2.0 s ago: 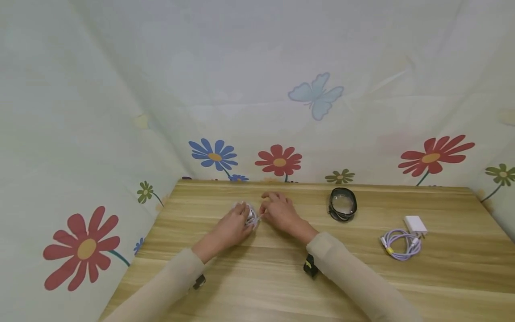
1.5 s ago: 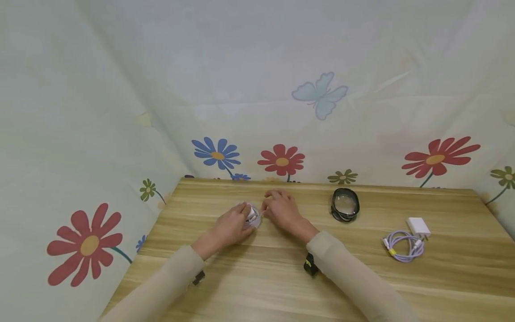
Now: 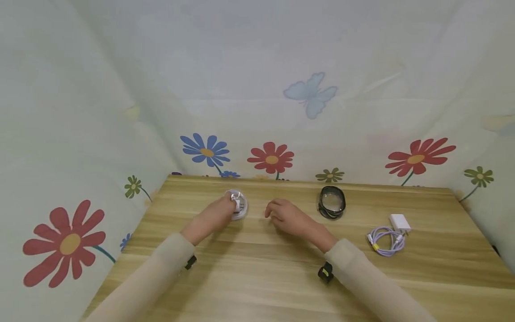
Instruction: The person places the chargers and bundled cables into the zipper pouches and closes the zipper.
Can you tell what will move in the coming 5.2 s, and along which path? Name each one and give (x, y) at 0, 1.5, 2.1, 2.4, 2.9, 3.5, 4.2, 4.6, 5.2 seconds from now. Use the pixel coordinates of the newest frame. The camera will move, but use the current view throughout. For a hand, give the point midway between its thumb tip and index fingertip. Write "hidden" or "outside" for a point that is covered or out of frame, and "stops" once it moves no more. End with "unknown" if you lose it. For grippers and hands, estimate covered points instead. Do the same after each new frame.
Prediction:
left hand: (228, 209) (278, 201) (288, 207) (294, 208) (305, 208) (330, 202) (332, 204) (329, 202) (336, 202)
right hand: (264, 215) (296, 214) (321, 218) (332, 219) (348, 223) (364, 228) stops

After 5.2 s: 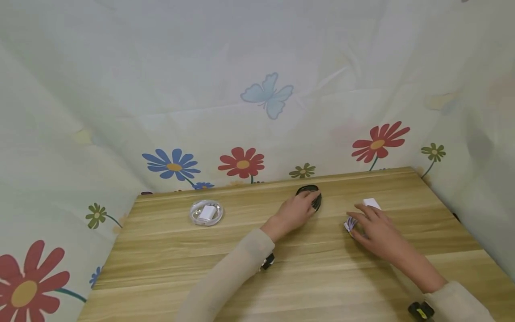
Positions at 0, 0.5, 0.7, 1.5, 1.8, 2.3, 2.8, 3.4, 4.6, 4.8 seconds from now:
right hand: (342, 220) (313, 218) (312, 219) (315, 218) (337, 219) (343, 227) (340, 227) (343, 227) stops

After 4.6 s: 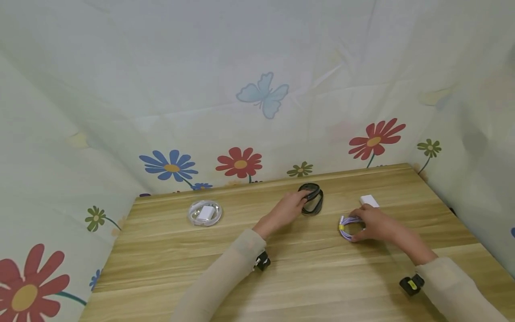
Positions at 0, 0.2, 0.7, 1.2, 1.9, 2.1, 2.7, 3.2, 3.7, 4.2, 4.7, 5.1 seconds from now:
coiled purple cable with yellow tie: (352, 227) (351, 226) (344, 223) (335, 214) (324, 207) (323, 209) (320, 201) (319, 201) (317, 202) stops
right hand: (343, 228) (342, 226) (335, 221) (325, 209) (316, 203) (316, 207) (310, 195) (319, 194) (318, 191) (324, 199) (320, 205) (315, 208)

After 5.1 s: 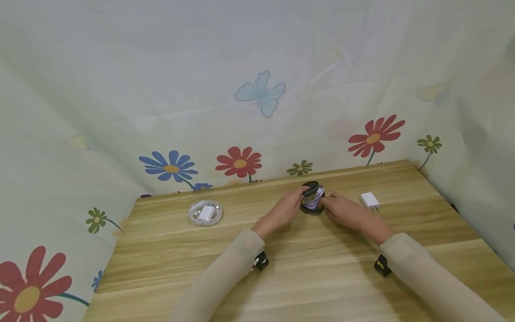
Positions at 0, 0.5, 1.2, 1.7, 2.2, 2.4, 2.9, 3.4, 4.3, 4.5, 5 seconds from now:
white wall charger: (370, 200) (370, 200) (370, 200) (370, 200) (370, 200) (370, 200) (364, 199) (369, 201) (367, 201) (364, 201) (356, 200)
right hand: (316, 206) (316, 202) (317, 207) (316, 208) (317, 205) (324, 199) (348, 196) (358, 195) (357, 200) (354, 200) (346, 199)

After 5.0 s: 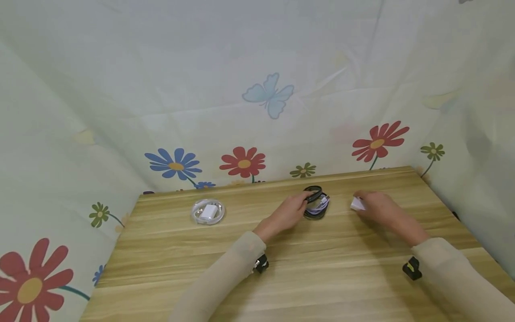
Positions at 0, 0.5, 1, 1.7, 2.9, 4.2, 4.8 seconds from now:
white wall charger: (358, 204) (350, 203) (342, 199) (334, 197) (325, 196) (321, 198) (317, 199)
right hand: (348, 202) (339, 202) (331, 197) (325, 196) (316, 194) (314, 197) (313, 202)

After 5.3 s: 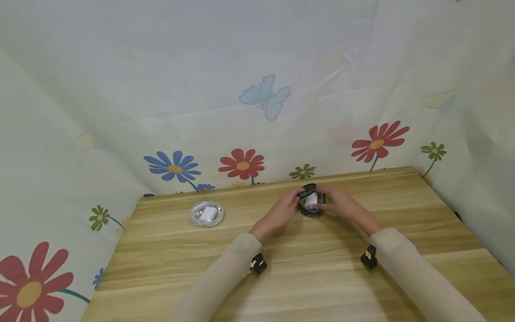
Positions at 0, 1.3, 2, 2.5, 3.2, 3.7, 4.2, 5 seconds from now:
black zipper pouch with clear window: (311, 201) (307, 201) (308, 207) (308, 207) (304, 217) (303, 211) (303, 210) (298, 210)
white wall charger: (311, 201) (309, 195) (309, 203) (309, 202) (306, 216) (304, 207) stops
left hand: (297, 193) (301, 204) (302, 211) (309, 215) (301, 216) (298, 208) stops
right hand: (307, 199) (308, 199) (312, 201) (310, 199) (311, 203) (307, 219) (305, 218) (310, 213)

